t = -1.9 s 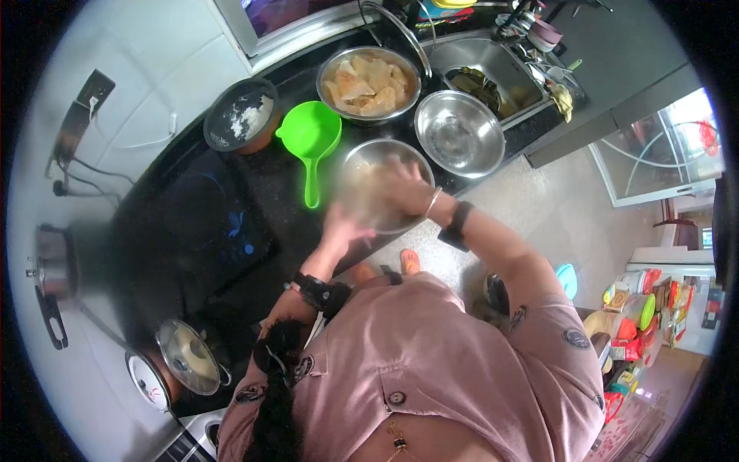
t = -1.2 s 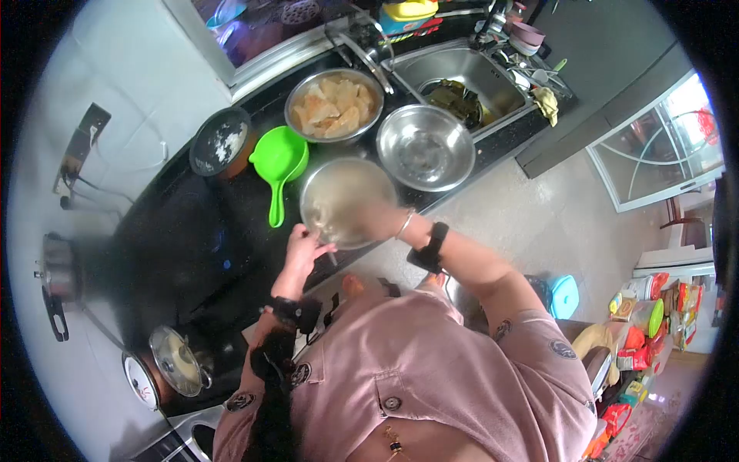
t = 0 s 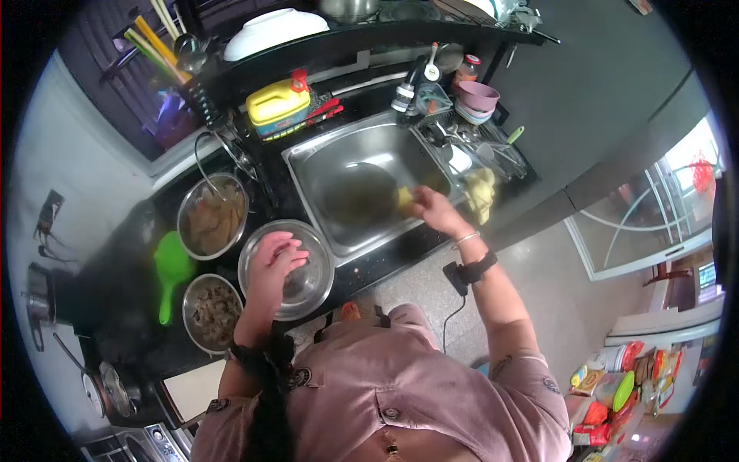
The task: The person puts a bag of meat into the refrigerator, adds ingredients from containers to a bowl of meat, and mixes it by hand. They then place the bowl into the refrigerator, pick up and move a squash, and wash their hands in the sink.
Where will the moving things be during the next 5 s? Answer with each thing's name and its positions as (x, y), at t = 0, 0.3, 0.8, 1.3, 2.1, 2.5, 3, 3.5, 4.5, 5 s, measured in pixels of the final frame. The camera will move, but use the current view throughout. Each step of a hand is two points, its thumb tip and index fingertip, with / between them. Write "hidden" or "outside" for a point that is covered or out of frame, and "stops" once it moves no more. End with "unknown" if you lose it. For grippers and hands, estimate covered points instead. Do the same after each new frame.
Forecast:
left hand: (291, 246)/(290, 233) (329, 202)/(327, 196) (385, 157)/(380, 157) (378, 126)/(381, 130) (386, 148)/(384, 141) (390, 126)/(391, 125) (389, 149)/(382, 143) (378, 135)/(383, 132) (382, 155)/(379, 152) (385, 176)/(384, 176)
right hand: (411, 203)/(411, 190) (424, 141)/(434, 121) (421, 123)/(419, 120) (374, 148)/(371, 144) (375, 155)/(372, 154) (376, 143)/(371, 141) (381, 156)/(381, 156) (375, 132)/(370, 140) (376, 147)/(374, 149) (412, 116)/(416, 118)

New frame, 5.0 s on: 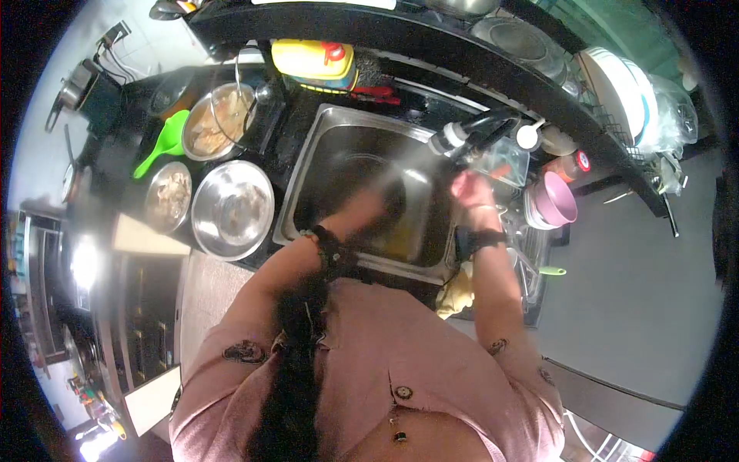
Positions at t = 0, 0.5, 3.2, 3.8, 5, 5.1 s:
steel bowl of shrimp: (169, 196) (169, 196) (302, 384) outside outside outside
left hand: (380, 202)/(381, 200) (362, 224)/(361, 219) (250, 386)/(257, 383) outside outside/(586, 455) (597, 450)/(605, 446)
right hand: (467, 164)/(467, 170) (424, 200)/(420, 190) (346, 458)/(369, 431) outside outside outside

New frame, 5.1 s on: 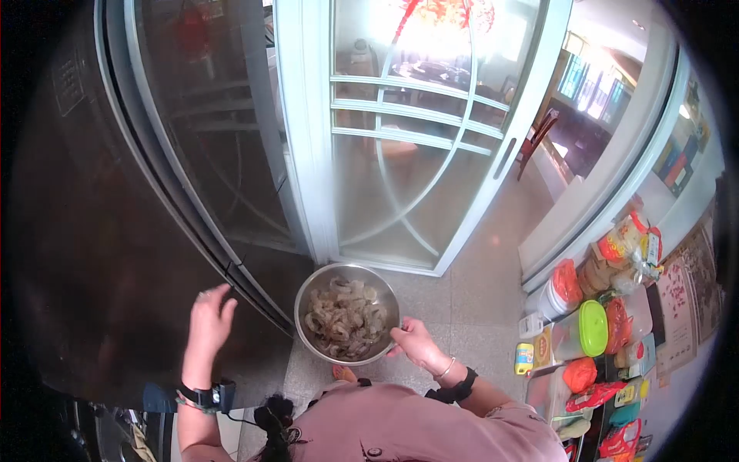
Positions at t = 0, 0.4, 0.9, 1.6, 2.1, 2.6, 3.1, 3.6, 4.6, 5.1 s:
steel bowl of shrimp: (348, 314) (348, 268) (352, 226) (339, 204) (332, 212) (241, 189) (184, 154) (168, 135) (173, 141) (204, 134)
dark refrigerator door: (92, 231) (85, 241) (74, 279) (131, 373) (215, 454) outside hidden hidden hidden hidden
left hand: (233, 303)/(228, 287) (207, 243)/(200, 232) (200, 231)/(196, 234) (288, 309)/(272, 303) (411, 406)/(396, 406) outside unknown
right hand: (391, 328)/(384, 328) (389, 283)/(381, 280) (391, 231)/(382, 232) (373, 198)/(363, 203) (352, 194)/(346, 200) (270, 173)/(268, 181) (190, 143)/(191, 145) (173, 132)/(177, 134) (179, 136)/(186, 140) (209, 178)/(203, 173)

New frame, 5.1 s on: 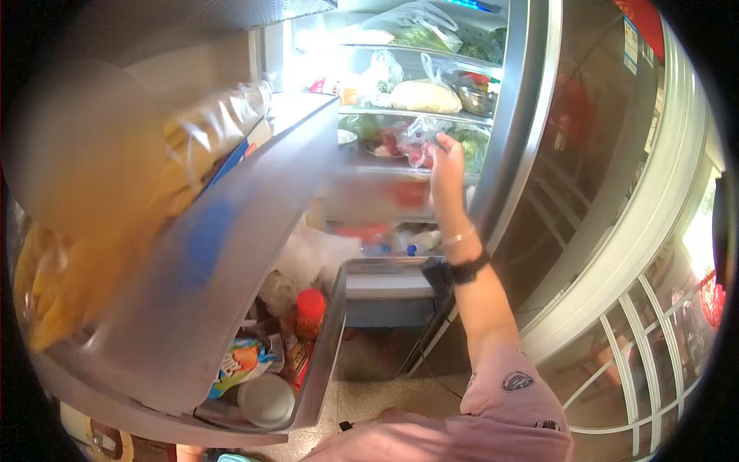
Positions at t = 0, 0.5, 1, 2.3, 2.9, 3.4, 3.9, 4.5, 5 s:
dark refrigerator door: hidden (200, 255) (367, 172) (339, 183) (339, 183) hidden hidden hidden hidden
right hand: (433, 144)/(437, 134) (534, 228)/(540, 214) (512, 214)/(517, 185) (424, 319)/(409, 307) outside outside unknown

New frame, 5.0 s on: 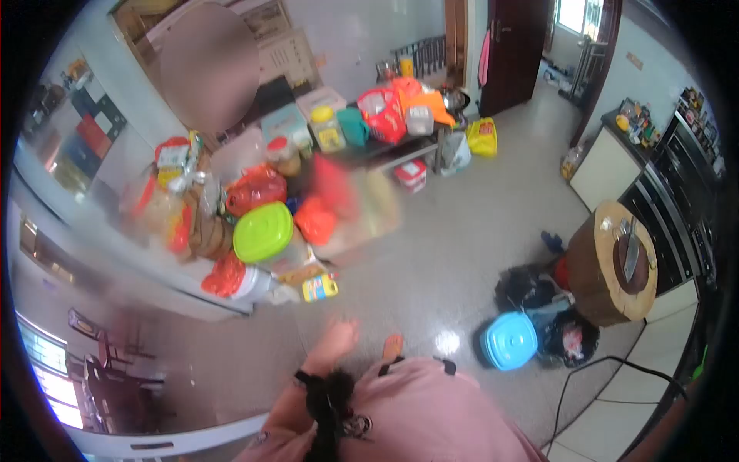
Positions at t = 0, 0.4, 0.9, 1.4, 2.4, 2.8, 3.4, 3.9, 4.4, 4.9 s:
left hand: (356, 335)/(357, 320) (350, 331)/(348, 324) (341, 329)/(341, 320) (338, 326)/(336, 321) (340, 312)/(341, 304) (349, 298)/(348, 294) (391, 259)/(388, 255) (391, 222)/(389, 218) (379, 188)/(377, 193) (385, 191)/(383, 193)

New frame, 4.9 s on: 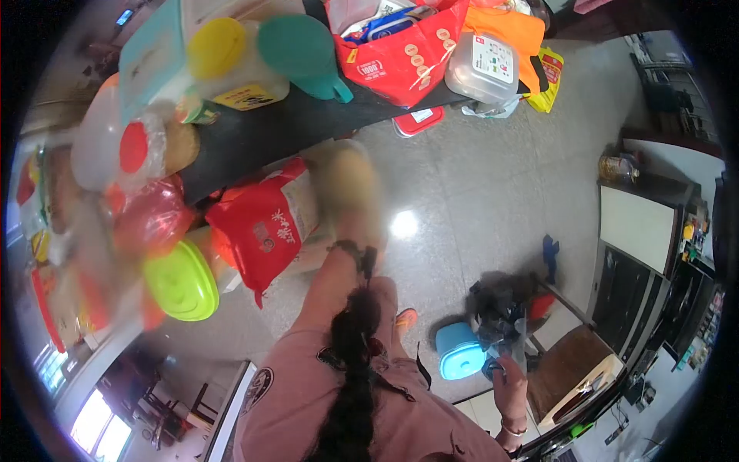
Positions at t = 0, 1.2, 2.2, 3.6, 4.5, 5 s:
pale yellow squash: (351, 185) (458, 306) (582, 426) outside outside outside
left hand: (365, 206)/(362, 203) (448, 341)/(450, 322) (568, 440)/(580, 424) outside outside outside
right hand: (498, 370)/(501, 358) (504, 448)/(512, 441) outside outside outside outside

